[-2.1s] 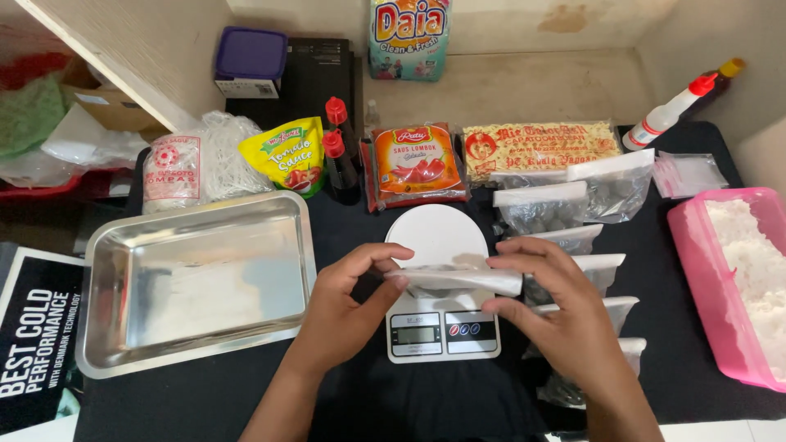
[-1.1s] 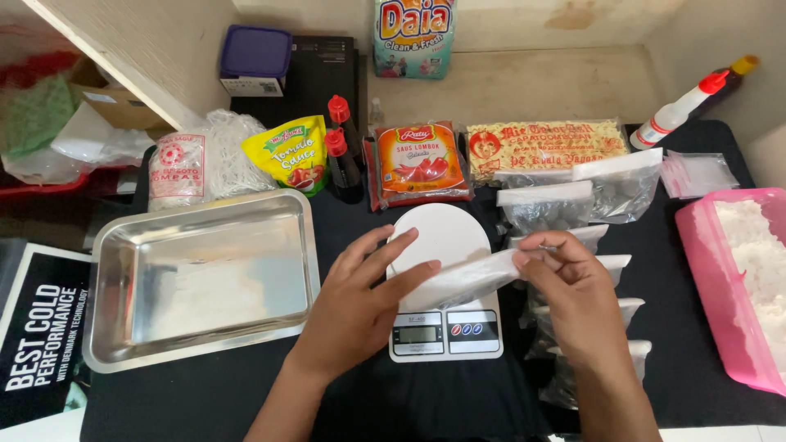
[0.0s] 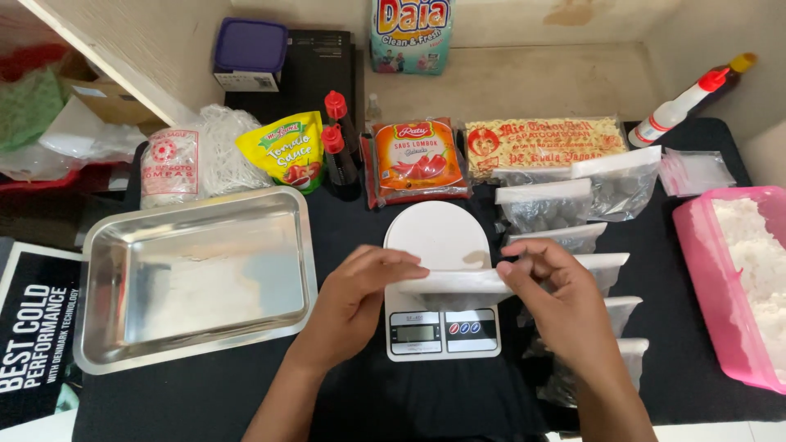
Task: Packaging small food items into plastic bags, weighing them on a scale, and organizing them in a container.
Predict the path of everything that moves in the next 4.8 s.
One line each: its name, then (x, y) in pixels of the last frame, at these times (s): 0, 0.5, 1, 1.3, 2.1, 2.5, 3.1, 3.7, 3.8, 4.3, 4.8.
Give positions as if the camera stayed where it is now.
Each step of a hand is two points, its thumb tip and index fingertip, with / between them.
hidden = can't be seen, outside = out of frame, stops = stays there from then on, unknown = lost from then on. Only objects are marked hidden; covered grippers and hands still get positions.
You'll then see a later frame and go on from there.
clear plastic bag of dark food balls: (454, 286) (452, 286) (450, 288) (486, 304) (652, 208) (618, 202) (602, 184) (630, 206) stops
left hand: (385, 277)/(424, 267) (403, 279)/(428, 265) (407, 273)/(414, 272) (436, 273)/(445, 274) (617, 186)/(619, 184) (591, 180)/(588, 184) (575, 183)/(578, 161) (459, 262)/(457, 231) (472, 285)/(471, 263) (564, 368)/(543, 340) (546, 354)/(540, 347)
right hand: (503, 266)/(503, 256) (490, 288)/(482, 269) (495, 274)/(488, 272) (540, 280)/(529, 279) (699, 177)/(702, 176) (667, 180)/(676, 175) (634, 165)/(638, 152) (489, 233)/(493, 206) (521, 255)/(517, 229) (655, 359)/(646, 332) (636, 347)/(627, 326)

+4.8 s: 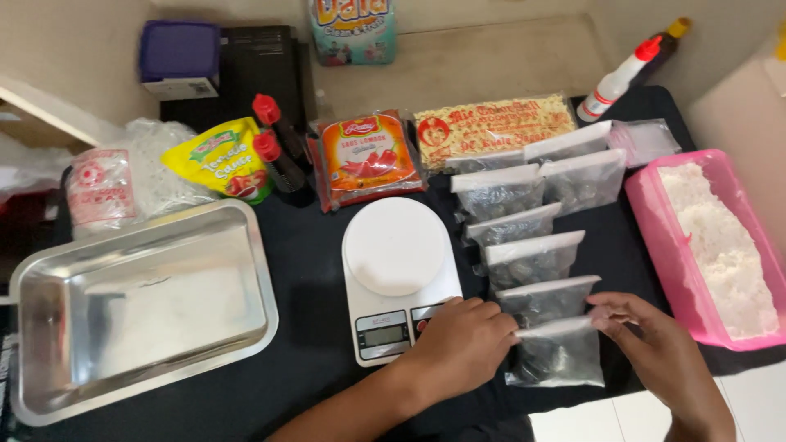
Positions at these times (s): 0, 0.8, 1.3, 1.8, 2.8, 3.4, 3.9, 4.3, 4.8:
stainless steel tray: (144, 311) (183, 314) (224, 308) (238, 310) (396, 308) (401, 299) (405, 293) stops
left hand: (513, 339)/(508, 332) (318, 321)/(295, 304) (227, 306)/(210, 281) (99, 348)/(113, 345) (348, 406)/(334, 357) (324, 351)/(318, 315) (306, 316)/(280, 277) (510, 347)/(502, 323) (533, 338)/(513, 343)
right hand: (599, 321)/(590, 301) (369, 327)/(361, 318) (358, 323)/(358, 289) (361, 329)/(367, 275) (431, 170)/(412, 164) (455, 183)/(456, 162) (613, 246)/(591, 232) (620, 334)/(603, 312) (605, 328)/(599, 323)

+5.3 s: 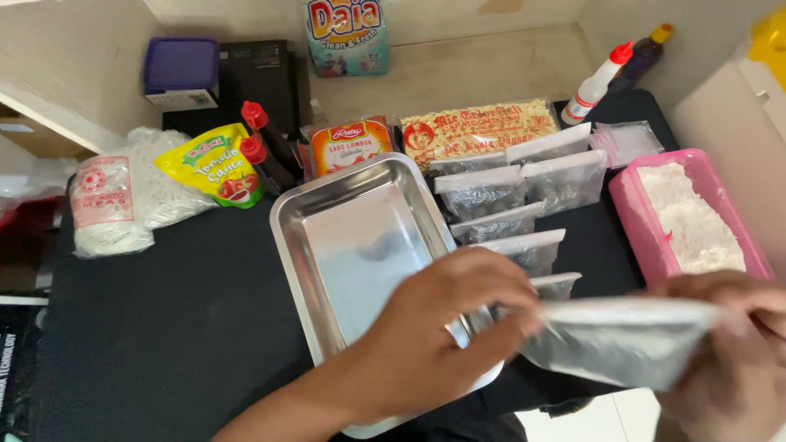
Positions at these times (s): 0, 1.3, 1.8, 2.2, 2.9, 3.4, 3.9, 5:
clear plastic bag of dark food balls: (618, 341) (380, 204) (374, 196) stops
clear plastic bag of dark food balls: (553, 287) (553, 287) (553, 287) (553, 287) (544, 312) (455, 273) (386, 244) (387, 239)
left hand: (530, 315)/(535, 314) (308, 239)/(290, 203) (309, 240)/(293, 201) (302, 239)/(282, 201) (489, 293)/(486, 303) (366, 245)/(382, 237) (334, 231)/(341, 219) (339, 230)/(341, 213)
right hand: (711, 307)/(707, 300) (430, 174)/(429, 171) (446, 176)/(450, 169) (577, 261)/(566, 252) (598, 289)/(584, 291) (547, 229)/(531, 233) (431, 203)/(422, 203) (485, 202)/(479, 188)

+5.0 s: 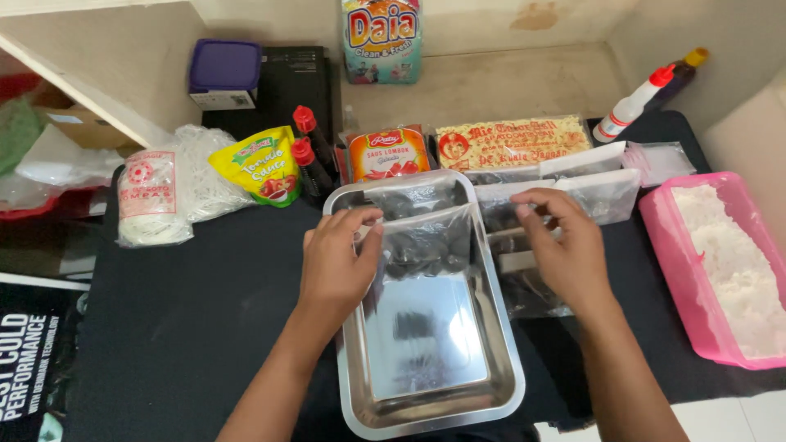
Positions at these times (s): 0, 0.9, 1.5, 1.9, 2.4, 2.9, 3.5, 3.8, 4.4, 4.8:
clear plastic bag of dark food balls: (531, 285) (625, 305) (464, 294) (434, 276) (435, 278) (437, 276) (438, 275) (436, 276) (438, 269) (438, 269)
clear plastic bag of dark food balls: (510, 242) (510, 242) (510, 242) (510, 242) (510, 242) (510, 242) (532, 249) (561, 251) (487, 318) (445, 317)
left hand: (379, 232)/(381, 215) (489, 299)/(498, 269) (408, 290)/(409, 294) (391, 262)/(390, 256) (392, 261)/(395, 253) (391, 260)/(393, 249) (382, 251)/(390, 248) (375, 256)/(384, 252) (474, 387)/(452, 308) (401, 312)/(416, 307)
right hand: (523, 212)/(517, 198) (707, 277)/(693, 283) (523, 261)/(509, 260) (483, 244)/(479, 241) (487, 246)/(482, 242) (487, 243)/(482, 234) (571, 231)/(567, 217) (610, 246)/(604, 241) (553, 294)/(547, 291) (498, 295)/(487, 296)

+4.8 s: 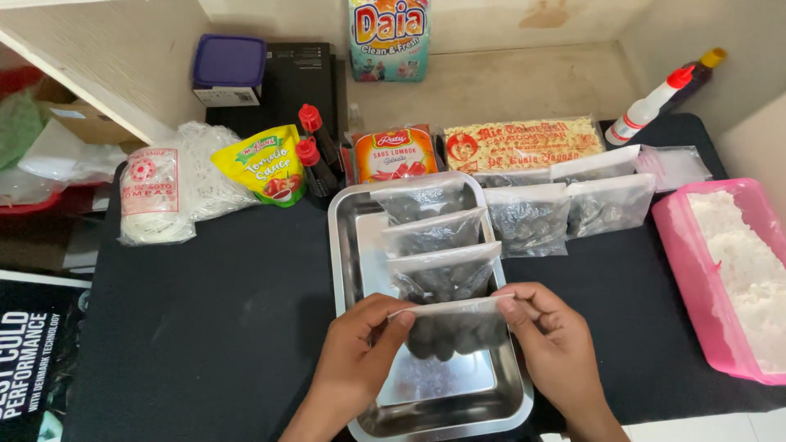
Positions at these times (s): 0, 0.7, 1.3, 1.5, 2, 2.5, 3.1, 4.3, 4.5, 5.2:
clear plastic bag of dark food balls: (528, 220) (528, 220) (528, 220) (528, 220) (528, 220) (519, 223) (538, 224) (469, 388) (463, 367) (460, 362)
left hand: (406, 317)/(421, 312) (406, 315)/(411, 303) (406, 313)/(409, 297) (400, 311)/(407, 298) (401, 311)/(409, 298) (400, 312)/(407, 298) (401, 311)/(409, 297) (421, 370)/(426, 371) (414, 355)/(422, 356) (405, 347)/(410, 334)
right hand: (506, 301)/(494, 302) (499, 305)/(487, 300) (498, 307)/(486, 295) (500, 301)/(489, 298) (544, 259)/(532, 251) (524, 206)/(521, 188) (548, 208)/(552, 211) (524, 365)/(513, 364) (514, 355)/(503, 348) (510, 327)/(505, 317)

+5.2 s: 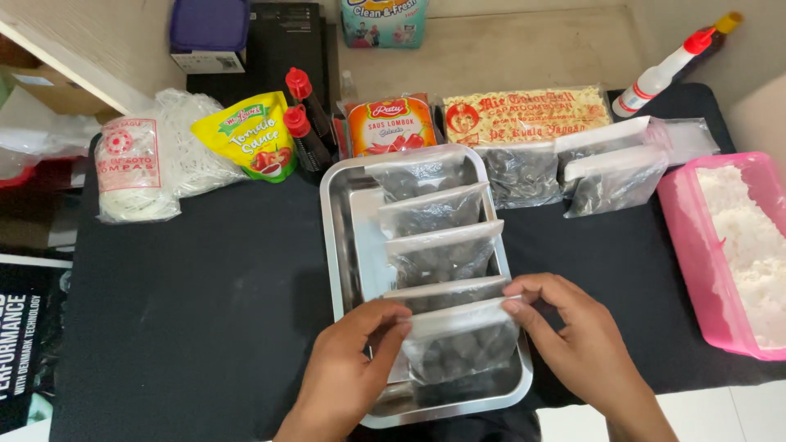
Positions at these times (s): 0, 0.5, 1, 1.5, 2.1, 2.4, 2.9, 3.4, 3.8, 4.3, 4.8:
clear plastic bag of dark food balls: (614, 182) (614, 182) (598, 186) (648, 181) (542, 309) (494, 284) (477, 254) (484, 260) (482, 257) (462, 260) (399, 213)
left hand: (403, 326)/(408, 313) (405, 325)/(403, 299) (391, 321)/(386, 289) (384, 306)/(387, 288) (467, 293)/(499, 275) (413, 257)/(431, 242) (398, 242)/(401, 218) (391, 252)/(439, 246) (405, 230)/(441, 231) (408, 256)/(429, 237) (344, 162)/(344, 136)
right hand: (511, 306)/(506, 295) (529, 302)/(520, 288) (635, 185)/(611, 145) (661, 194)/(682, 206) (554, 305)/(539, 298) (573, 289)/(542, 234) (556, 244)/(538, 211) (544, 234)/(537, 207) (545, 231)/(531, 190) (522, 251)/(512, 235) (455, 226)/(452, 189)

